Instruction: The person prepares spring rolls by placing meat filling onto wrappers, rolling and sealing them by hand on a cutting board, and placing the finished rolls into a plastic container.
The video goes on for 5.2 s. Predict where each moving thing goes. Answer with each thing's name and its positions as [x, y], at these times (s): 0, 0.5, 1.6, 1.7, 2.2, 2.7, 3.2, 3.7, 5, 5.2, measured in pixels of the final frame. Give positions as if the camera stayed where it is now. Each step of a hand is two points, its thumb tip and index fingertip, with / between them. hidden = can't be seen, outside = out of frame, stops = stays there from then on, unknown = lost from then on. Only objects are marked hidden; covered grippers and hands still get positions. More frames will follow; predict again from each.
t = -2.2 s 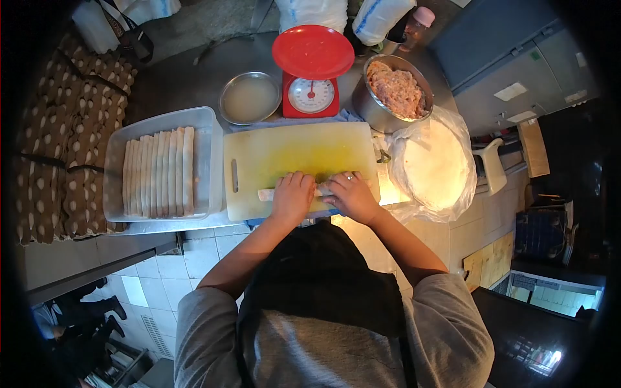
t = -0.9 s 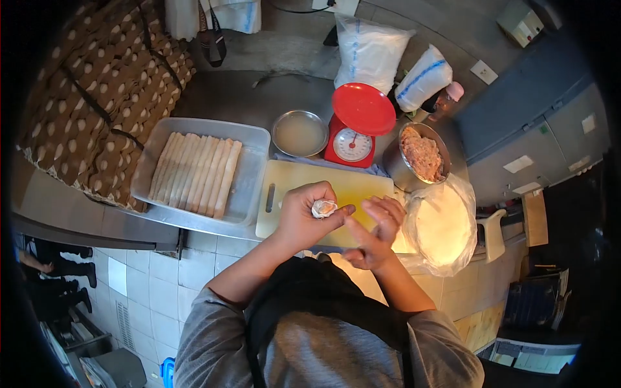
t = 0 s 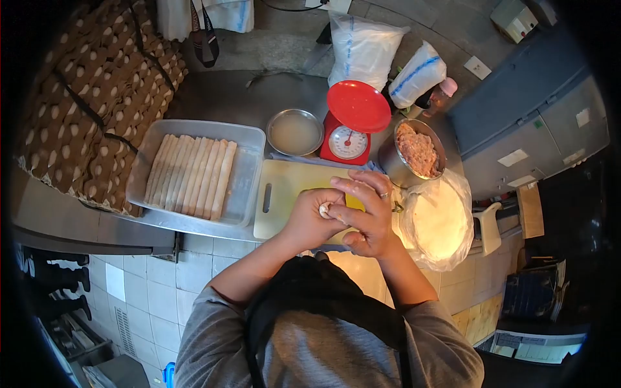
pale wrapped spring roll: [324, 211] [328, 222] [310, 181] [323, 188] [327, 190] [335, 193] [335, 195] [335, 196] [341, 207] [345, 206]
left hand: [352, 222]/[335, 219] [361, 237]/[347, 233] [286, 138]/[283, 143] [292, 161]/[290, 161] [350, 193]/[341, 188] [358, 192]/[348, 189] [359, 197]/[352, 192] [357, 204]/[347, 199] [371, 221]/[358, 216] [373, 217]/[360, 215]
right hand: [343, 238]/[330, 208] [369, 220]/[338, 216] [327, 209]/[324, 189] [360, 200]/[353, 186] [346, 204]/[354, 177] [335, 207]/[341, 185] [339, 215]/[343, 192] [348, 218]/[343, 195] [368, 219]/[353, 205] [369, 204]/[362, 203]

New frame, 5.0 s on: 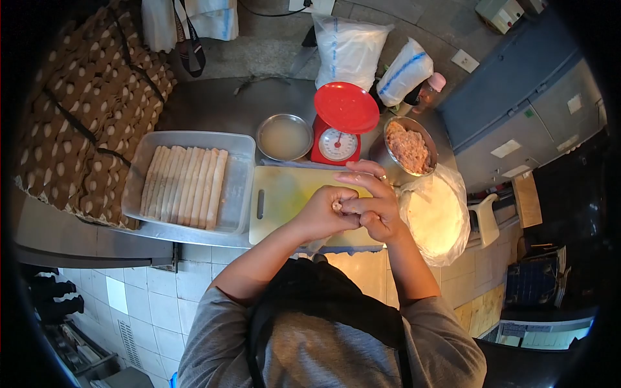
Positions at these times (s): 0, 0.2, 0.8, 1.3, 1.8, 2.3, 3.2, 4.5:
pale wrapped spring roll: [332, 210] [336, 209] [334, 195] [332, 193] [326, 189] [324, 181] [313, 190] [285, 152]
left hand: [362, 222]/[350, 218] [364, 218]/[351, 216] [358, 194]/[342, 192] [353, 191]/[338, 186] [339, 172]/[333, 177] [339, 179]/[323, 157] [319, 185]/[310, 168] [186, 215]/[175, 204]
right hand: [357, 221]/[343, 208] [358, 206]/[352, 205] [348, 198]/[353, 196] [347, 194]/[347, 182] [328, 200]/[330, 180] [323, 205]/[325, 179] [307, 203]/[311, 184] [277, 158]/[278, 147]

